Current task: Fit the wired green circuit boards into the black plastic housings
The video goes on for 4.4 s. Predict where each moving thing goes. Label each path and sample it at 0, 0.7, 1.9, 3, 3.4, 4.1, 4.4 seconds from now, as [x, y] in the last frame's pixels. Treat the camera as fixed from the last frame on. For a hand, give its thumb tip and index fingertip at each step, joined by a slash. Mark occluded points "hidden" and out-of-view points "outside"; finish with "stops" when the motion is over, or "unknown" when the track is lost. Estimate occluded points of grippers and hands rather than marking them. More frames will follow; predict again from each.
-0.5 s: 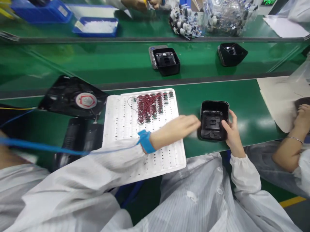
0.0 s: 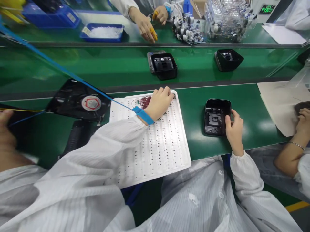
wired green circuit board: [173, 95] hidden hidden [213, 129] [214, 136] [211, 131] [212, 131]
left hand: [168, 97]/[172, 99] [208, 132]/[206, 136] [228, 147]/[237, 150] [216, 139]/[210, 144] [207, 144]/[211, 149] [207, 142]/[208, 144] [207, 143]/[207, 145]
right hand: [227, 116]/[230, 110] [215, 142]/[212, 135] [221, 141]/[221, 143] [217, 137]/[210, 133] [217, 140]/[212, 137] [219, 130]/[213, 134] [219, 131]/[214, 135]

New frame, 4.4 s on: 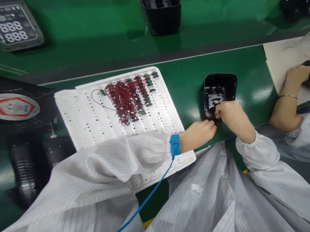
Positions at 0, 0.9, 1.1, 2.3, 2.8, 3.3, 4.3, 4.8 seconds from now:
left hand: [210, 130]/[209, 131] [209, 129]/[210, 130] [210, 128]/[210, 130] [207, 119]/[210, 123] [206, 120]/[209, 124] [208, 121]/[210, 125] [206, 121]/[212, 120] [206, 122]/[213, 121]

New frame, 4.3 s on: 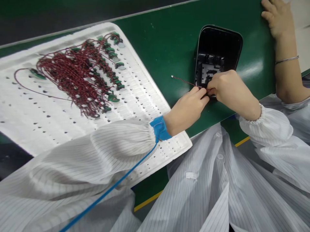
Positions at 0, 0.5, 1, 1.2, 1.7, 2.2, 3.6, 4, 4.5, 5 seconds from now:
black plastic housing: [217, 59] [217, 63] [220, 64] [220, 66] [229, 63] [274, 16] outside hidden hidden hidden
black plastic housing: hidden outside outside outside outside outside [217, 67] [211, 62] stops
wired green circuit board: [207, 90] hidden hidden hidden [207, 92] [230, 54] hidden hidden hidden hidden
wired green circuit board: hidden hidden hidden hidden hidden hidden [113, 32] [105, 40] [171, 42] [217, 111]
left hand: [199, 101]/[206, 100] [199, 103]/[207, 101] [201, 101]/[210, 97] [201, 101]/[208, 97] [200, 100]/[207, 94] [223, 53]/[229, 57] [206, 96]/[208, 100] [122, 65]/[128, 67] [159, 42]/[157, 63] [203, 108]/[206, 112]

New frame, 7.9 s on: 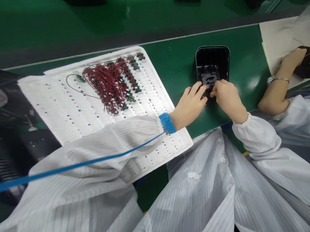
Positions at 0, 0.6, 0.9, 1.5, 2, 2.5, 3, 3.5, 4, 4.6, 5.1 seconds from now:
black plastic housing: [213, 70] [216, 72] [218, 62] [236, 50] [237, 47] outside stops
black plastic housing: outside outside outside outside outside outside [208, 85] [203, 75] [211, 70] stops
wired green circuit board: [209, 94] [211, 94] [216, 82] [239, 49] [239, 49] [239, 49] [239, 49] hidden hidden hidden hidden
wired green circuit board: hidden hidden hidden hidden hidden hidden [143, 54] [141, 54] [132, 43] [226, 90] [217, 90]
left hand: [204, 101]/[205, 101] [203, 98]/[205, 97] [205, 86]/[206, 85] [204, 40]/[221, 19] [220, 17]/[222, 12] [163, 14]/[166, 26] [165, 101]/[176, 102] [144, 50]/[143, 54] [130, 30]/[128, 44] [223, 100]/[223, 104] [217, 99]/[219, 104]
right hand: [214, 91]/[212, 92] [217, 90]/[214, 93] [232, 90]/[225, 85] [223, 82]/[223, 65] [224, 76]/[228, 59] [217, 89]/[220, 73] [210, 90]/[208, 76] [208, 90]/[209, 85] [219, 88]/[221, 80] [225, 99]/[216, 93] [211, 106]/[206, 107]

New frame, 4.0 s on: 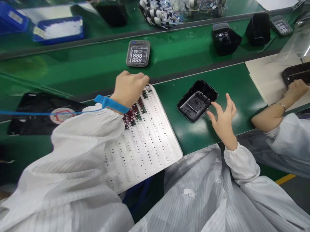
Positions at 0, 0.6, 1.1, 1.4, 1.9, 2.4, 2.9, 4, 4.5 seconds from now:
wired green circuit board: [147, 86] [203, 115] [197, 115] [193, 116] [188, 109] [184, 106] [188, 108] stops
left hand: [146, 79]/[145, 86] [201, 123]/[205, 126] [199, 122]/[201, 125] [187, 109]/[188, 110] [188, 112]/[187, 113] [186, 109]/[182, 116] [185, 110]/[186, 113] [183, 111]/[185, 112] [181, 110]/[185, 111]
right hand: [208, 112]/[210, 105] [205, 122]/[202, 116] [193, 128]/[193, 128] [195, 120]/[196, 117] [187, 107]/[191, 107] [187, 105]/[184, 107] [188, 111]/[185, 111] [189, 106]/[189, 104] [198, 113]/[196, 113]

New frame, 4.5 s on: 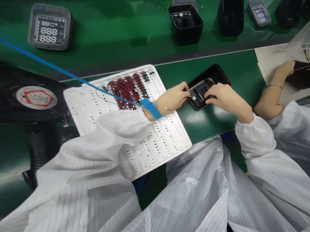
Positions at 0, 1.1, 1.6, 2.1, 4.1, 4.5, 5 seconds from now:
black plastic housing: [209, 86] [299, 76] stops
black plastic housing: [231, 16] [231, 16] [215, 14] [198, 21] [199, 75] stops
wired green circuit board: hidden [151, 72] [151, 72] [147, 69] hidden [205, 114] [192, 106]
left hand: [188, 97]/[190, 99] [166, 96]/[169, 100] [147, 106]/[155, 100] [144, 74]/[151, 73] [187, 108]/[181, 121] [190, 102]/[194, 101] [197, 109]/[190, 118]
right hand: [205, 101]/[203, 101] [219, 76]/[212, 70] [217, 27]/[219, 28] [203, 34]/[196, 34] [179, 94]/[178, 99] [205, 116]/[205, 114] [190, 107]/[194, 106]

